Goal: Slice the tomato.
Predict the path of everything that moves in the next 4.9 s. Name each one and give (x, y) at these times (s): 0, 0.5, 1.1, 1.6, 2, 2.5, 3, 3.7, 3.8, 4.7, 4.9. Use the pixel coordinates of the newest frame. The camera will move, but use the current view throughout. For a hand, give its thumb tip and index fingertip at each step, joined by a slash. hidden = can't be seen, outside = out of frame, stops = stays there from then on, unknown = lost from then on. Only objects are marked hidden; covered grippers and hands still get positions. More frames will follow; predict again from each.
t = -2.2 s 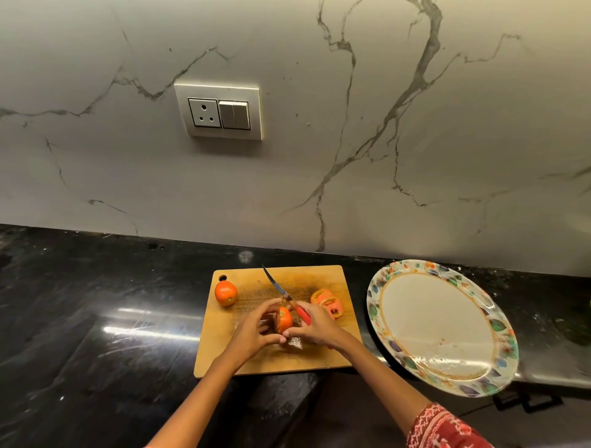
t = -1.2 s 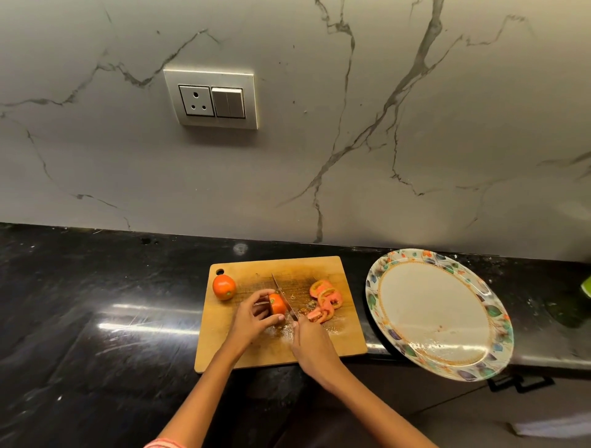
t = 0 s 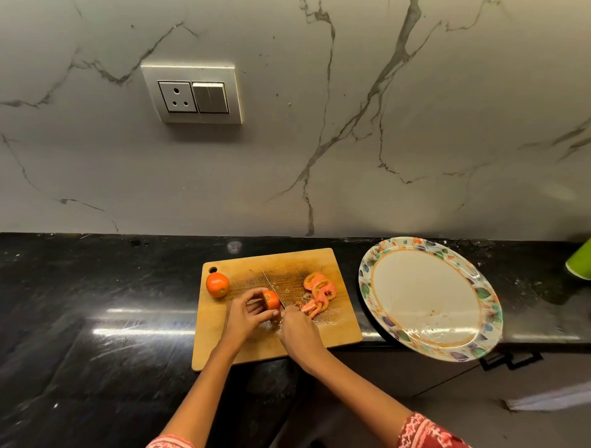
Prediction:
red-handled knife: (278, 298) (285, 312) (293, 320) (284, 306) (282, 303) (277, 301) (281, 312) (284, 327) (288, 328) (279, 308) (277, 304)
left hand: (278, 316)/(270, 289) (277, 315)/(268, 289) (271, 320)/(263, 292) (277, 315)/(269, 288) (278, 316)/(272, 291) (278, 316)/(271, 292) (276, 318)/(270, 293) (269, 322)/(261, 298) (270, 324)/(263, 300) (276, 319)/(267, 294) (274, 317)/(268, 293)
right hand: (290, 318)/(286, 313) (299, 330)/(294, 328) (301, 334)/(300, 336) (292, 322)/(293, 321) (289, 324)/(288, 314) (284, 319)/(284, 309) (286, 326)/(286, 324) (296, 344)/(296, 345) (302, 344)/(302, 345) (285, 320)/(288, 323) (283, 318)/(283, 319)

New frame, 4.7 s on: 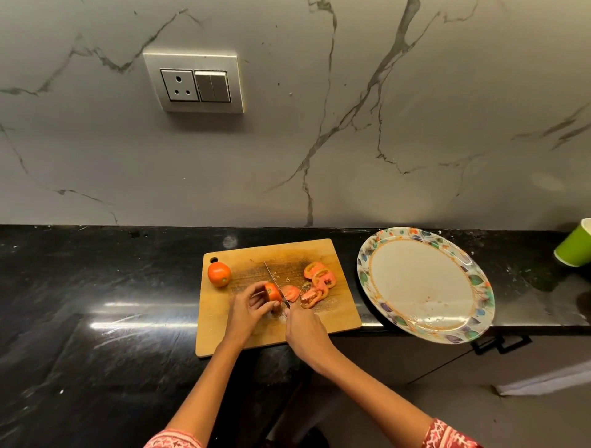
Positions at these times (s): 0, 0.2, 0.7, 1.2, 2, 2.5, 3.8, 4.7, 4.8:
red-handled knife: (281, 295) (279, 291) (277, 290) (276, 292) (286, 312) (290, 319) (302, 278) (287, 290) (283, 287)
tomato: (272, 293) (272, 292) (271, 292) (272, 292) (272, 296) (260, 290) (276, 292) stops
left hand: (277, 305)/(269, 281) (276, 304)/(270, 281) (275, 305)/(266, 282) (275, 307)/(267, 283) (277, 306)/(268, 284) (266, 300)/(258, 280) (287, 309)/(271, 276) (283, 302)/(275, 276) (285, 300)/(277, 276)
right hand: (287, 306)/(289, 309) (285, 304)/(285, 305) (286, 306)/(286, 305) (282, 308)/(284, 310) (290, 321)/(295, 324) (305, 333)/(306, 334) (306, 291)/(305, 309) (291, 303)/(286, 312) (290, 303)/(286, 313)

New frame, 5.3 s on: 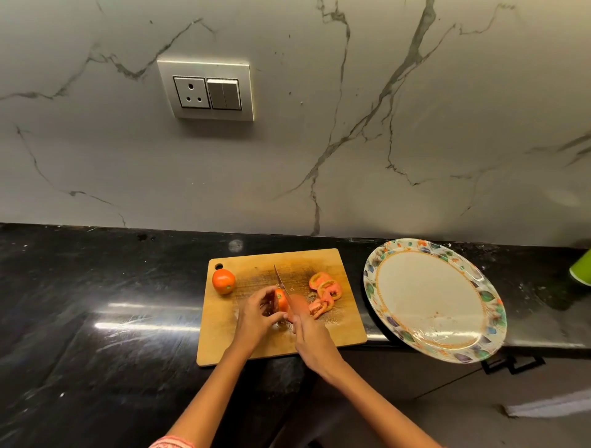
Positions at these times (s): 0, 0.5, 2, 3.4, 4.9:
red-handled knife: (287, 297) (285, 296) (286, 298) (282, 304) (287, 328)
left hand: (288, 316)/(279, 287) (288, 314)/(278, 292) (286, 312)/(277, 290) (284, 313)/(275, 292) (275, 317)/(269, 298)
right hand: (293, 313)/(292, 318) (288, 311)/(288, 314) (291, 313)/(292, 317) (285, 316)/(289, 320) (297, 339)/(298, 338)

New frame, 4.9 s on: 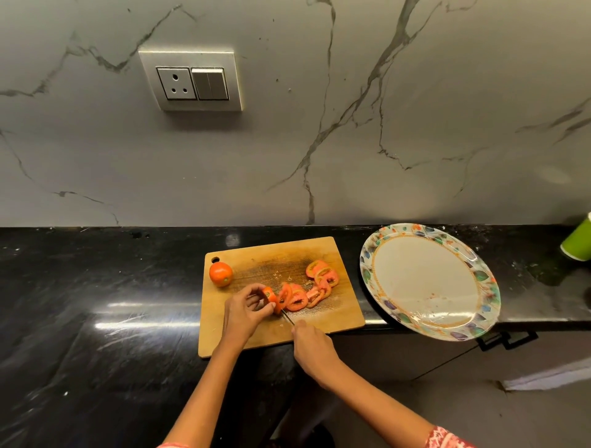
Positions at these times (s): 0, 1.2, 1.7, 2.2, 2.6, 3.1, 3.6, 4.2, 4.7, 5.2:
red-handled knife: (286, 316) (287, 291) (283, 286) (280, 286) (281, 288) (279, 289) (281, 293) (282, 298) (277, 294) (281, 301)
left hand: (274, 306)/(267, 287) (283, 300)/(273, 277) (285, 301)/(275, 282) (284, 303)/(271, 281) (282, 304)/(274, 284) (280, 305)/(274, 285) (280, 300)/(272, 285) stops
right hand: (297, 327)/(298, 325) (292, 303)/(294, 311) (288, 298)/(291, 305) (285, 299)/(288, 306) (287, 301)/(289, 307) (285, 302)/(288, 307) (287, 308)/(291, 308) (289, 312)/(291, 316) stops

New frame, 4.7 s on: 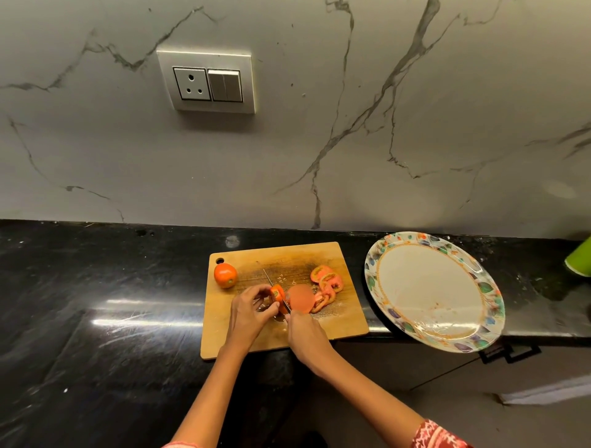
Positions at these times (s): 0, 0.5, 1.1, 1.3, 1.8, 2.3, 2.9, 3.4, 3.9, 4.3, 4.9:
red-handled knife: (282, 298) (285, 306) (284, 304) (288, 315) (289, 316) (291, 322) (294, 324) (295, 325) (297, 329) (297, 322) (311, 294)
tomato: (276, 295) (278, 295) (276, 296) (276, 296) (274, 296) (275, 300) (273, 300) (270, 303) (271, 306) (260, 302) (267, 298)
left hand: (277, 305)/(273, 288) (280, 303)/(275, 286) (279, 303)/(275, 286) (279, 304)/(275, 286) (280, 303)/(275, 287) (282, 306)/(276, 290) (275, 302)/(268, 288) (267, 303)/(259, 289) (267, 307)/(264, 292) (257, 303)/(251, 290) (282, 312)/(266, 285)
right hand: (288, 313)/(290, 319) (290, 315)/(294, 319) (288, 316)/(291, 320) (293, 322)/(297, 328) (296, 326)/(298, 328) (298, 331)/(301, 333) (302, 333)/(306, 334) (306, 336)/(309, 336) (303, 344)/(310, 344) (305, 333)/(308, 337) (315, 309)/(315, 323)

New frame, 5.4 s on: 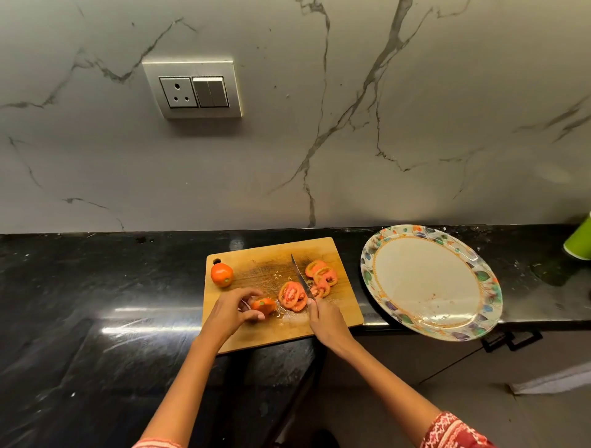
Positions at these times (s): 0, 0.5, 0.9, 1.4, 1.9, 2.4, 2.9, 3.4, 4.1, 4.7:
red-handled knife: (305, 285) (303, 286) (297, 286) (294, 272) (287, 296) (286, 292) (284, 286) (282, 286) (281, 292) (281, 298)
tomato: (263, 306) (265, 304) (276, 302) (275, 303) (275, 298) (277, 298) (278, 296) (275, 295) stops
left hand: (264, 317)/(262, 294) (274, 314)/(266, 290) (294, 316)/(281, 294) (281, 321)/(277, 289) (283, 313)/(273, 287) (287, 310)/(275, 288) (284, 307)/(275, 288) (280, 308)/(272, 288) stops
right hand: (309, 299)/(310, 317) (307, 302)/(308, 318) (304, 304)/(303, 322) (285, 298)/(290, 295) (294, 314)/(289, 328) (292, 312)/(290, 325) (288, 302)/(285, 317) (288, 304)/(287, 318) (286, 305)/(286, 318) (287, 310)/(288, 322)

